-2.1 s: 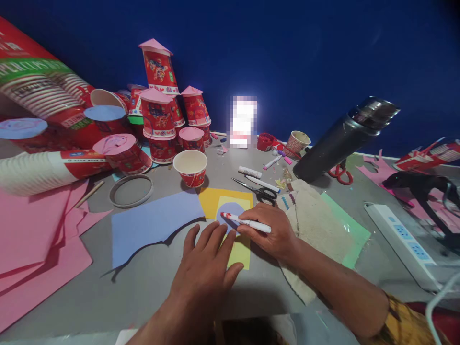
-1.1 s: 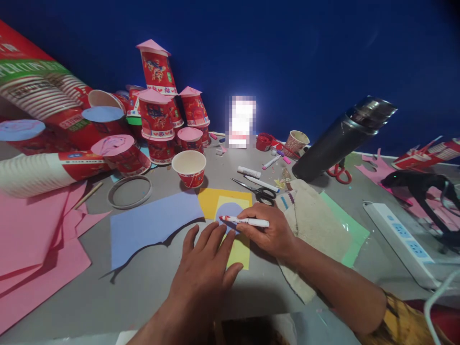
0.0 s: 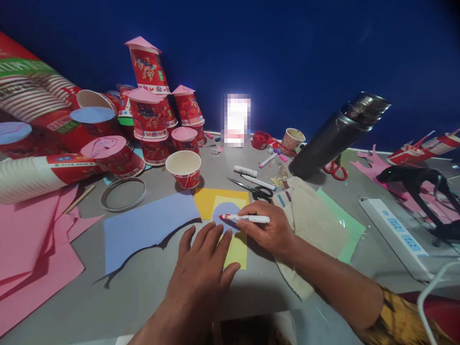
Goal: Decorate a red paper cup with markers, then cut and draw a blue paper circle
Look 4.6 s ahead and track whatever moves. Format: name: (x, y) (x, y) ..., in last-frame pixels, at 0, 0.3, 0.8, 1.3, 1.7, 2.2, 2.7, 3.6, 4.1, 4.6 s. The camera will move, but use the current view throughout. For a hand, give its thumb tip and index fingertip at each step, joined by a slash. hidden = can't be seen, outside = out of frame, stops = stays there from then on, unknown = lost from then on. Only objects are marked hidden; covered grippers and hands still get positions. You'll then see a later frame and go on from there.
white marker with red tip: (245, 218) (243, 219) (246, 218) (252, 213) (252, 210) (258, 205) (254, 209) (261, 200) (257, 205) (264, 198)
right hand: (236, 220)/(236, 218) (233, 221)/(233, 219) (237, 218)/(238, 219) (245, 211)/(247, 217) (245, 210)/(246, 215) (253, 203)/(254, 209) (249, 206)/(250, 211) (254, 199)/(255, 204) (253, 202)/(253, 207) (260, 195)/(260, 201)

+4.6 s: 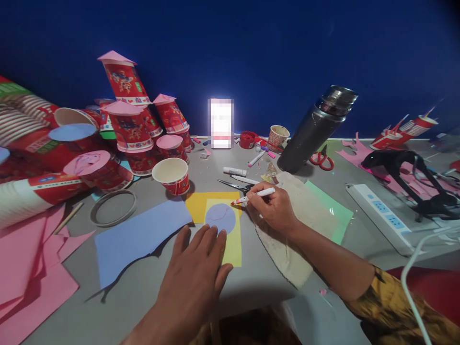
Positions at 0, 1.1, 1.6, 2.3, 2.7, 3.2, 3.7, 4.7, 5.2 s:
white marker with red tip: (253, 196) (236, 219) (234, 219) (241, 216) (245, 210) (240, 209) (244, 207) (243, 202) (236, 215)
left hand: (224, 256)/(226, 235) (218, 245)/(219, 244) (223, 244)/(220, 244) (222, 242)/(220, 243) (222, 242)/(220, 245) (223, 242)/(219, 246) (222, 241)/(218, 247) (221, 248)/(218, 244) (222, 249)/(222, 239)
right hand: (249, 194)/(250, 200) (228, 216)/(224, 220) (225, 218)/(222, 218) (230, 214)/(229, 215) (235, 205)/(235, 210) (231, 208)/(231, 210) (235, 205)/(237, 210) (237, 204)/(237, 205) (229, 217)/(226, 219)

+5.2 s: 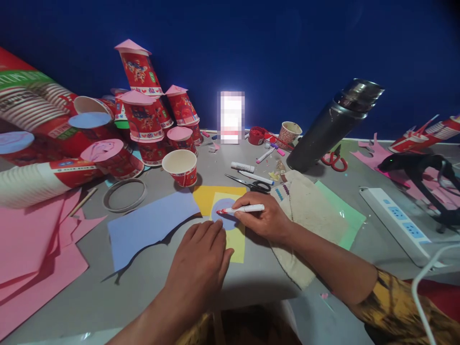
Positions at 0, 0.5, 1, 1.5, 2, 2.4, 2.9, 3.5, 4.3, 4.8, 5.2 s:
white marker with red tip: (241, 210) (237, 209) (237, 201) (253, 186) (266, 166) (272, 180) (273, 199) stops
white marker with blue end: (256, 176) (256, 176) (256, 176) (256, 176) (256, 176) (256, 176) (256, 176) (259, 172) (242, 197) (237, 209) (234, 208)
right hand: (235, 211)/(232, 213) (233, 213)/(230, 213) (235, 205)/(231, 204) (248, 190)/(248, 189) (266, 170)/(263, 168) (273, 185)/(266, 187) (273, 191)/(271, 195) (268, 178)/(270, 179) (234, 196)/(238, 199) (228, 207)/(229, 211) (226, 208)/(226, 212)

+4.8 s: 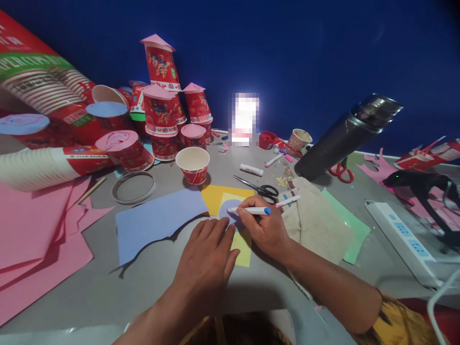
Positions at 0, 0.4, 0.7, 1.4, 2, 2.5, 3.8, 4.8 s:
white marker with red tip: (286, 201) (286, 201) (286, 201) (286, 201) (286, 201) (286, 201) (286, 201) (257, 198)
white marker with blue end: (249, 211) (247, 210) (246, 210) (246, 210) (245, 209) (245, 210) (288, 177) (298, 183)
left hand: (234, 245)/(235, 227) (233, 244)/(234, 227) (233, 243)/(234, 227) (232, 244)/(234, 227) (233, 245)/(234, 227) (233, 245)/(234, 228) (228, 235)/(222, 208) (232, 242)/(236, 235)
right hand: (238, 208)/(239, 213) (236, 209)/(236, 213) (236, 209)/(235, 214) (236, 208)/(235, 213) (235, 208)/(235, 214) (235, 207)/(234, 212) (291, 196)/(286, 197) (255, 197)/(255, 199)

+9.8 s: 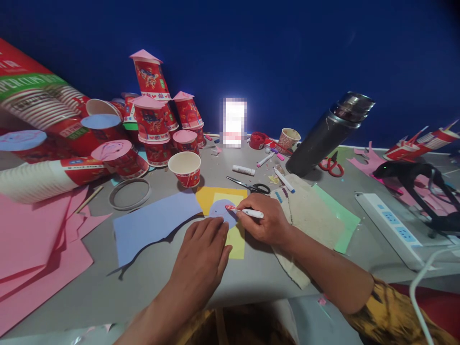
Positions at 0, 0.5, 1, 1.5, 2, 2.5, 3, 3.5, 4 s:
white marker with red tip: (245, 211) (244, 211) (244, 213) (246, 212) (250, 197) (245, 198) (246, 198) (243, 196) (256, 188)
blue paper circle: (224, 214) (224, 214) (224, 214) (224, 214) (224, 214) (228, 211) (225, 212) (227, 214) (234, 212)
left hand: (225, 242)/(229, 227) (225, 242)/(230, 227) (225, 242)/(230, 227) (225, 241)/(229, 226) (219, 235)/(222, 237) (223, 220)/(212, 208) (222, 220)/(212, 207) (221, 222)/(214, 210) (222, 206)/(214, 178)
right hand: (238, 212)/(236, 214) (237, 212)/(235, 214) (237, 213)/(236, 217) (239, 212)/(238, 217) (244, 202)/(238, 199) (235, 223)/(234, 202) (237, 217)/(237, 205) (237, 218)/(235, 204) (250, 199)/(247, 194)

